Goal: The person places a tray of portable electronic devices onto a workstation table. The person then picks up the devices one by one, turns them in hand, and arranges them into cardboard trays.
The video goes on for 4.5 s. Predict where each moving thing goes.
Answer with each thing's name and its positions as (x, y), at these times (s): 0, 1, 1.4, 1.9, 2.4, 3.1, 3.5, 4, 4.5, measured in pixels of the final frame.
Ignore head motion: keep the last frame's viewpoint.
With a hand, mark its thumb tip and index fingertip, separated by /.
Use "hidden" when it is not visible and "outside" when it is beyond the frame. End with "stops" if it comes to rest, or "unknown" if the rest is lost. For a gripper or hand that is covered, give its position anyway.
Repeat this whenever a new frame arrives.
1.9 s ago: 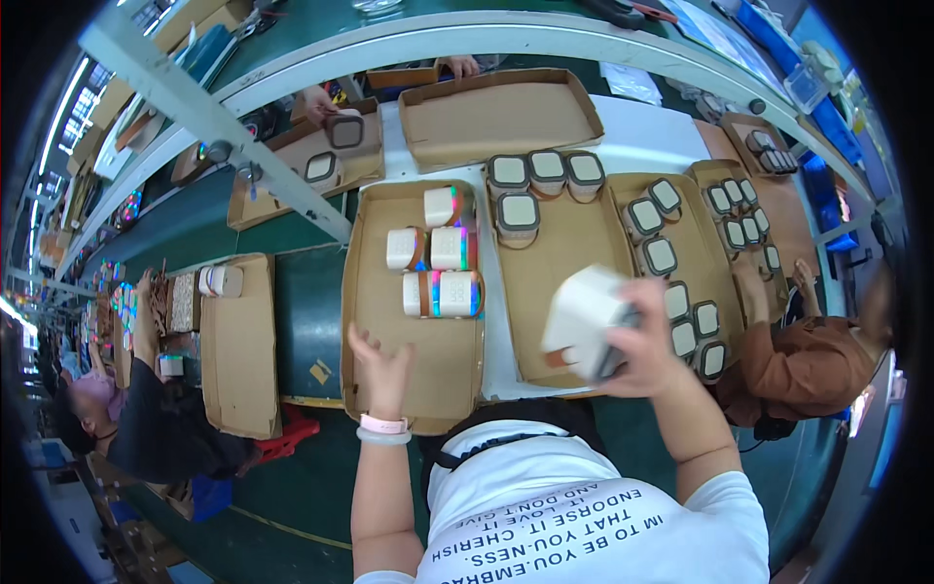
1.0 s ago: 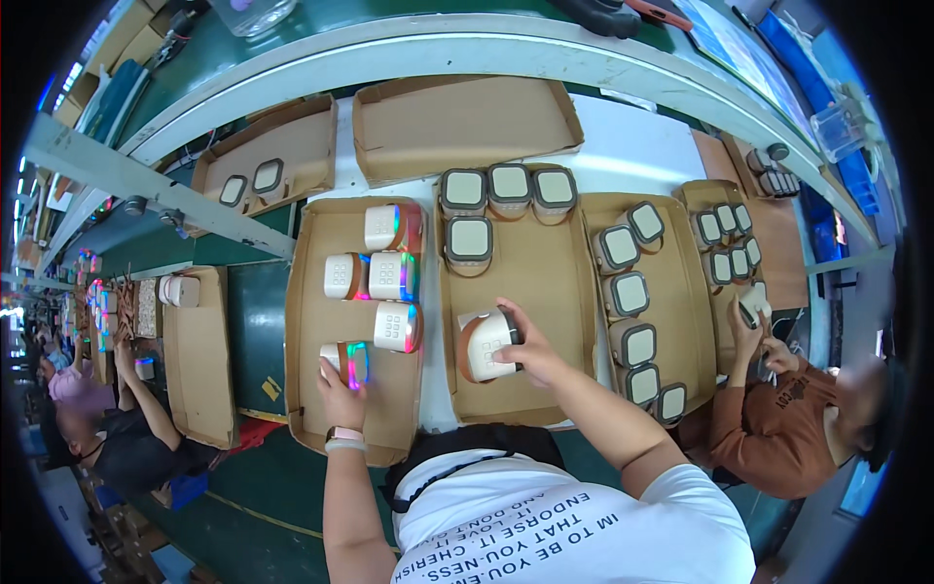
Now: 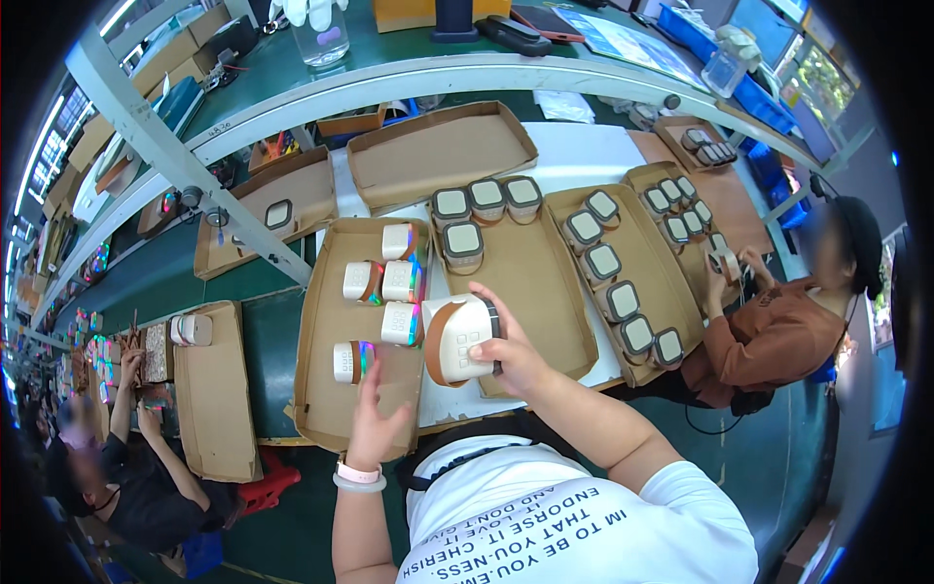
cream portable speaker with brown strap: (461, 340) (459, 349) (424, 341) (423, 352) (457, 370) (813, 324) (808, 323) (644, 218) (519, 274)
cream portable speaker with brown strap: (355, 362) (355, 362) (355, 362) (355, 362) (355, 362) (355, 362) (358, 356) (403, 323) (411, 274)
left hand: (411, 408)/(378, 365) (471, 407)/(454, 355) (398, 366)/(419, 335) (431, 382)/(390, 334) (474, 400)/(434, 334) (373, 407)/(326, 386) (370, 379)/(336, 354) (340, 382)/(355, 355) (375, 381)/(394, 354)
right hand: (478, 350)/(471, 288) (476, 340)/(439, 319) (435, 397)/(445, 331) (470, 335)/(453, 298) (474, 354)/(431, 343) (782, 307)/(818, 298) (802, 346)/(821, 332) (680, 221)/(671, 205) (530, 293)/(506, 261)

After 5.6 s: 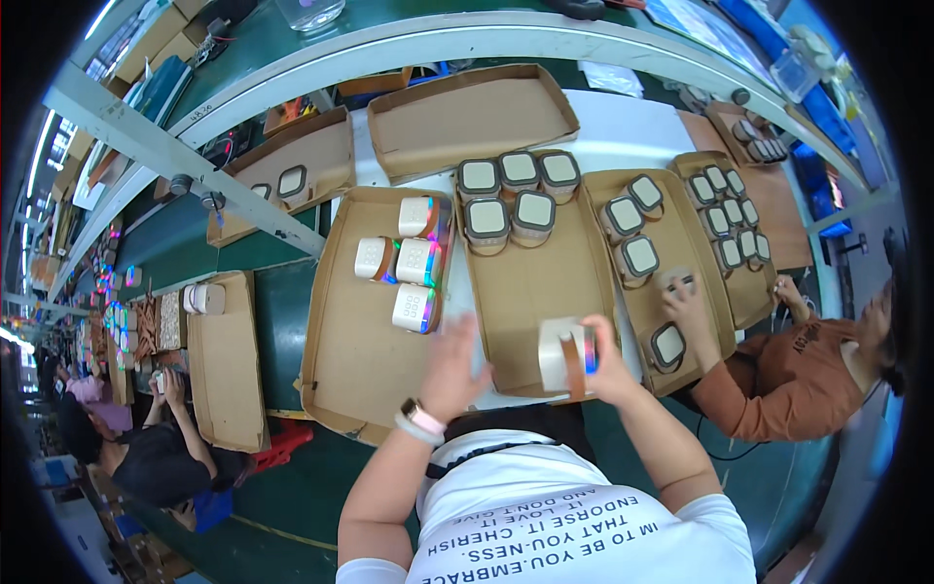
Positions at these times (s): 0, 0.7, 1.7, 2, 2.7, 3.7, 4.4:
cream portable speaker with brown strap: (568, 356) (833, 466) (527, 352) (573, 269) (569, 210) stops
cream portable speaker with brown strap: (416, 308) (415, 347) (404, 370) (399, 412) (463, 352) (763, 290) (709, 434)
left hand: (479, 366)/(463, 315) (396, 358)/(393, 328) (371, 390)/(391, 363) (372, 429)/(385, 404) (482, 381)/(441, 347) (407, 339)/(352, 312) (348, 280)/(348, 269)
right hand: (575, 363)/(577, 324) (826, 499)/(846, 436) (550, 386)/(538, 333) (579, 292)/(555, 256) (489, 368)/(464, 330) (728, 305)/(795, 306) (757, 451)/(811, 418)

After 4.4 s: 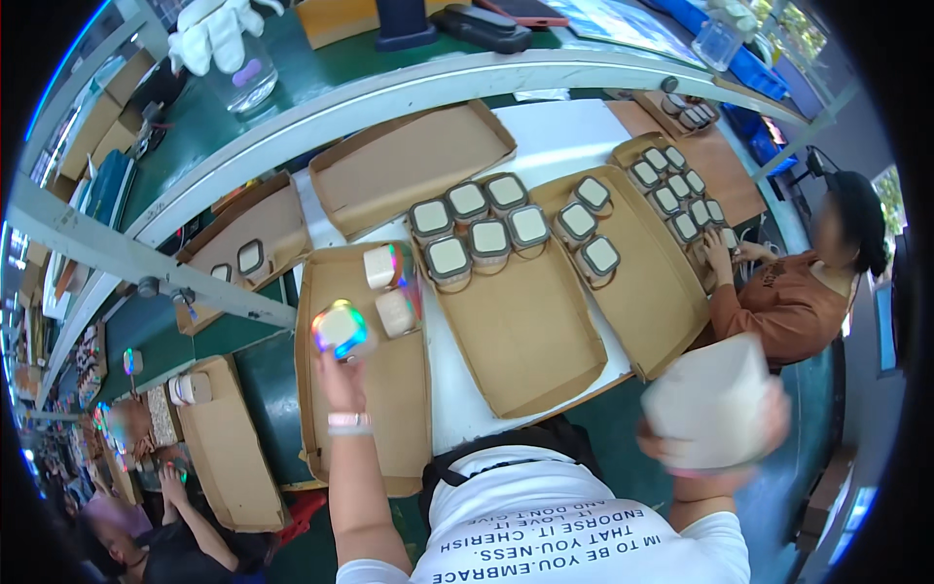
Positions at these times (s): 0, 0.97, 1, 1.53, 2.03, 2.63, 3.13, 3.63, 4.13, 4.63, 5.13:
cream portable speaker with brown strap: (711, 406) (472, 290) stops
cream portable speaker with brown strap: (343, 330) (382, 466) (384, 464) (496, 386) (778, 406) (741, 378) (526, 391) (520, 274) stops
cream portable speaker with brown strap: (397, 311) (397, 311) (397, 311) (397, 311) (398, 298) (401, 401) (409, 420) (411, 439) (490, 376) (599, 399) (625, 383)
cream portable speaker with brown strap: (385, 266) (385, 266) (385, 266) (385, 266) (385, 266) (385, 266) (385, 266) (385, 266) (385, 266) (388, 262) (388, 303)
left hand: (330, 344)/(326, 332) (370, 495)/(367, 462) (375, 493)/(368, 462) (493, 435)/(490, 402) (404, 324)/(379, 291) (357, 392)/(388, 365) (364, 443)/(375, 408) (370, 460)/(378, 432) (484, 417)/(458, 387) (404, 289)/(376, 261) (394, 323)/(369, 288)
right hand: (760, 410)/(802, 365) (455, 339)/(434, 303) (443, 354)/(425, 314) (509, 382)/(483, 370) (747, 453)/(789, 403) (771, 434)/(791, 364) (540, 404)/(506, 373) (491, 308)/(470, 276) (481, 377)/(467, 348) (607, 415)/(594, 373) (614, 400)/(646, 362)

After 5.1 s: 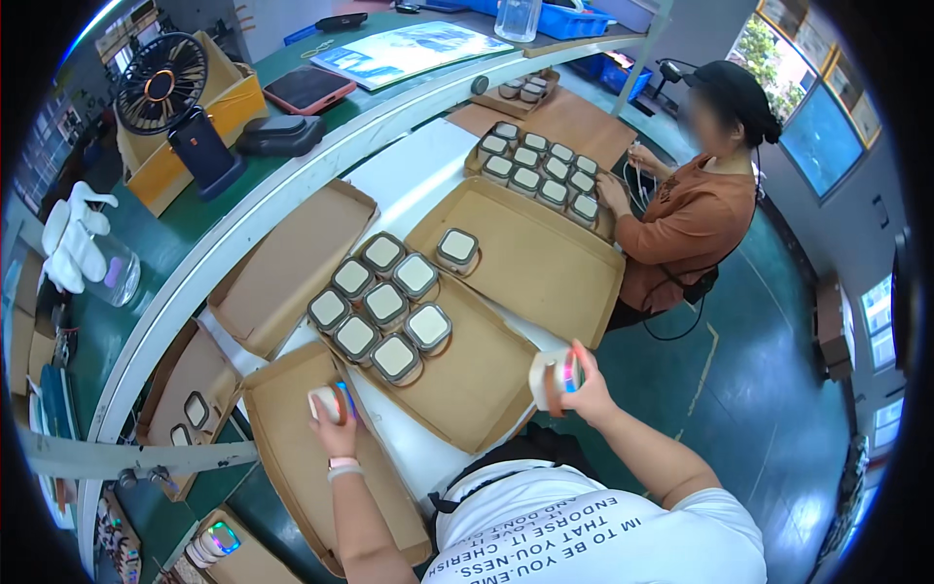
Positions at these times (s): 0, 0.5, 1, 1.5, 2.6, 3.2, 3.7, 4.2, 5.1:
cream portable speaker with brown strap: (556, 378) (657, 366) (436, 421) (460, 325) (435, 370) (435, 370) (435, 370) hidden hidden
cream portable speaker with brown strap: (330, 403) (336, 461) (341, 495) (359, 515) (561, 239) (524, 378) (436, 462) (432, 398) (427, 396)
shallow cardboard tray: (333, 460) (333, 460) (333, 460) (333, 460) (333, 474) (333, 469) (330, 462) (340, 504) (297, 326)
left hand: (345, 416)/(308, 397) (312, 487)/(328, 455) (325, 520)/(333, 488) (349, 544)/(354, 512) (410, 557)/(374, 572) (417, 548)/(414, 543) (422, 521)/(420, 517) (433, 580)/(421, 570) (274, 448)/(278, 447)
right hand: (563, 389)/(576, 342) (652, 356)/(724, 281) (471, 401)/(462, 318) (480, 326)/(441, 310) (560, 255)/(598, 210) (629, 274)/(576, 204) (474, 443)/(417, 440) (455, 400)/(414, 392) (503, 377)/(477, 370)

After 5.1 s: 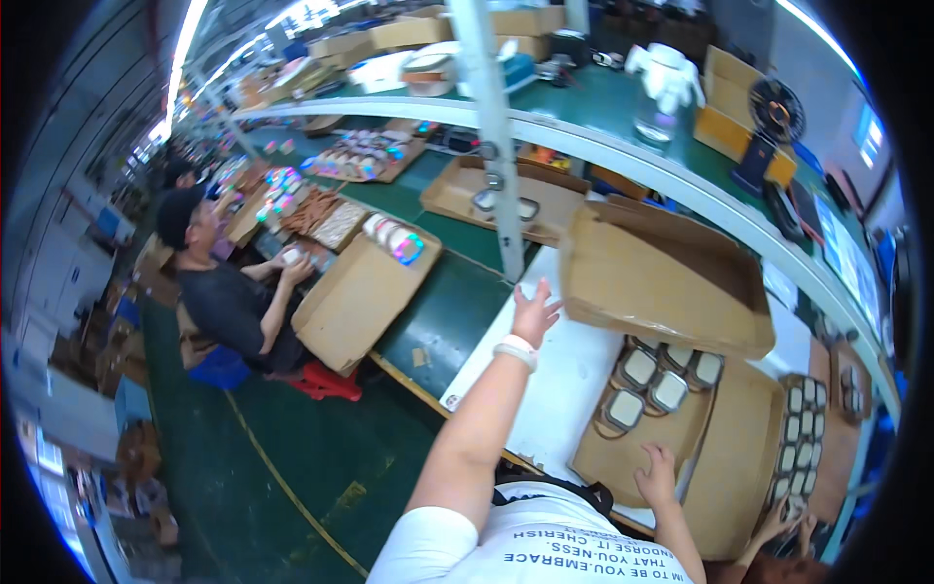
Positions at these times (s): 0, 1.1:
shallow cardboard tray: (664, 280) (603, 258)
left hand: (546, 286)/(533, 290) (329, 496)/(329, 491)
right hand: (640, 472)/(645, 448) (423, 460)/(401, 444)

